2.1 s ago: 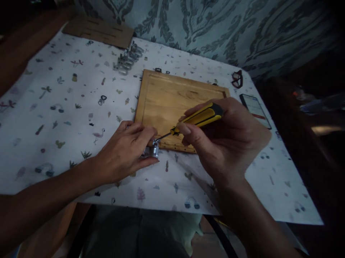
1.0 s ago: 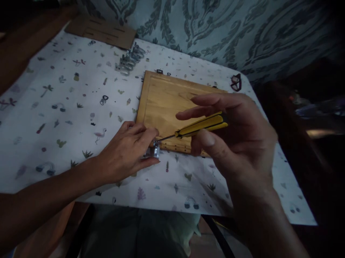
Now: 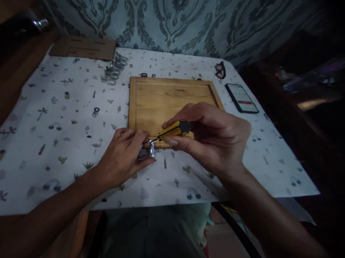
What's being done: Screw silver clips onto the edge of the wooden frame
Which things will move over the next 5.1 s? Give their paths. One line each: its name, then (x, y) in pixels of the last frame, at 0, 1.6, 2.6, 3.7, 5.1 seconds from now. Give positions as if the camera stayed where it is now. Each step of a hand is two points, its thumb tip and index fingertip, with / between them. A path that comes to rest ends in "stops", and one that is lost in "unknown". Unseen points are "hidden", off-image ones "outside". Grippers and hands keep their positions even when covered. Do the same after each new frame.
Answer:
yellow and black screwdriver: (172, 130) hidden (176, 131) (177, 126) (174, 124)

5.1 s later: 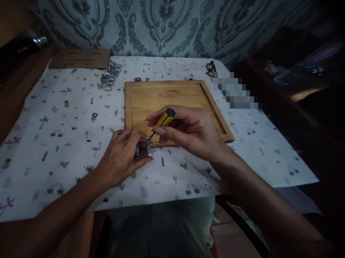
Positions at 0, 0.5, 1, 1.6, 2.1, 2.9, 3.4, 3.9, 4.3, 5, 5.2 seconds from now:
yellow and black screwdriver: (162, 121) (174, 120) (167, 125) (167, 129) (167, 131) (171, 125) (169, 124) (164, 124) (166, 125) (166, 124) (174, 124)
right hand: (151, 131)/(151, 126) (152, 128)/(160, 125) (151, 133)/(158, 130) (144, 132)/(161, 135) (154, 142)/(155, 138) (153, 133)/(161, 130) (151, 132)/(162, 132) (143, 132)/(157, 129) (149, 136)/(152, 133) (149, 135)/(152, 130) (157, 130)/(160, 127)

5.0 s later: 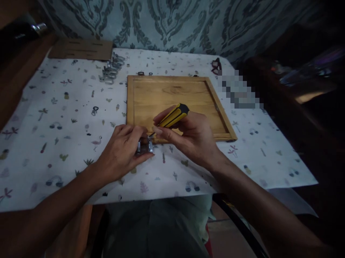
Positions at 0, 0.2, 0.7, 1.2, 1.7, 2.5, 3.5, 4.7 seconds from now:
yellow and black screwdriver: (170, 119) (179, 119) (179, 118) (184, 112) (178, 115) (169, 115) (168, 117) (174, 119)
right hand: (152, 130)/(156, 124) (161, 124)/(164, 122) (168, 120)/(170, 130) (172, 115)/(167, 118) (164, 119)/(161, 119) (164, 113)/(159, 105) (151, 121)/(163, 114) (158, 120)/(167, 115)

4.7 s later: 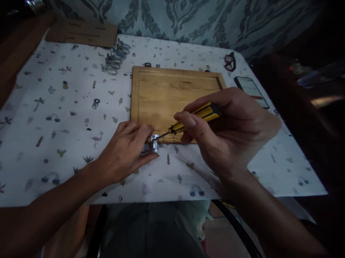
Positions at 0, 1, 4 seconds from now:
yellow and black screwdriver: (192, 120) (188, 122) outside
left hand: (156, 153)/(154, 136) (155, 151)/(155, 135) (262, 242)/(272, 238)
right hand: (172, 120)/(184, 114) (169, 124)/(178, 116) outside

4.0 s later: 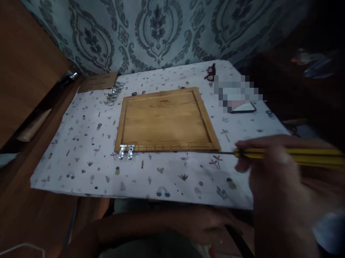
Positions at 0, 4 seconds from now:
yellow and black screwdriver: (280, 156) (247, 176)
left hand: (234, 252)/(253, 254) (105, 101)/(105, 102)
right hand: (252, 144)/(247, 146) (260, 157)/(244, 161)

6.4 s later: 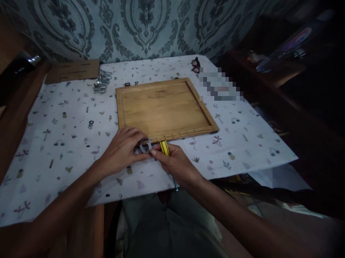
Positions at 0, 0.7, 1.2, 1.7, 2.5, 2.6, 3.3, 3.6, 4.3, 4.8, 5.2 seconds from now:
yellow and black screwdriver: (167, 155) (166, 153) (176, 153) (212, 139) (178, 136) (178, 136) (178, 138) stops
right hand: (149, 149)/(153, 151) (151, 149)/(152, 150) (163, 143)/(160, 150) (218, 131)/(196, 136) (177, 134)/(168, 134) (176, 136)/(167, 135) (174, 138)/(167, 135) (174, 136)/(167, 135) (173, 135)/(167, 135) (171, 136)/(167, 138) (167, 136)/(165, 139)

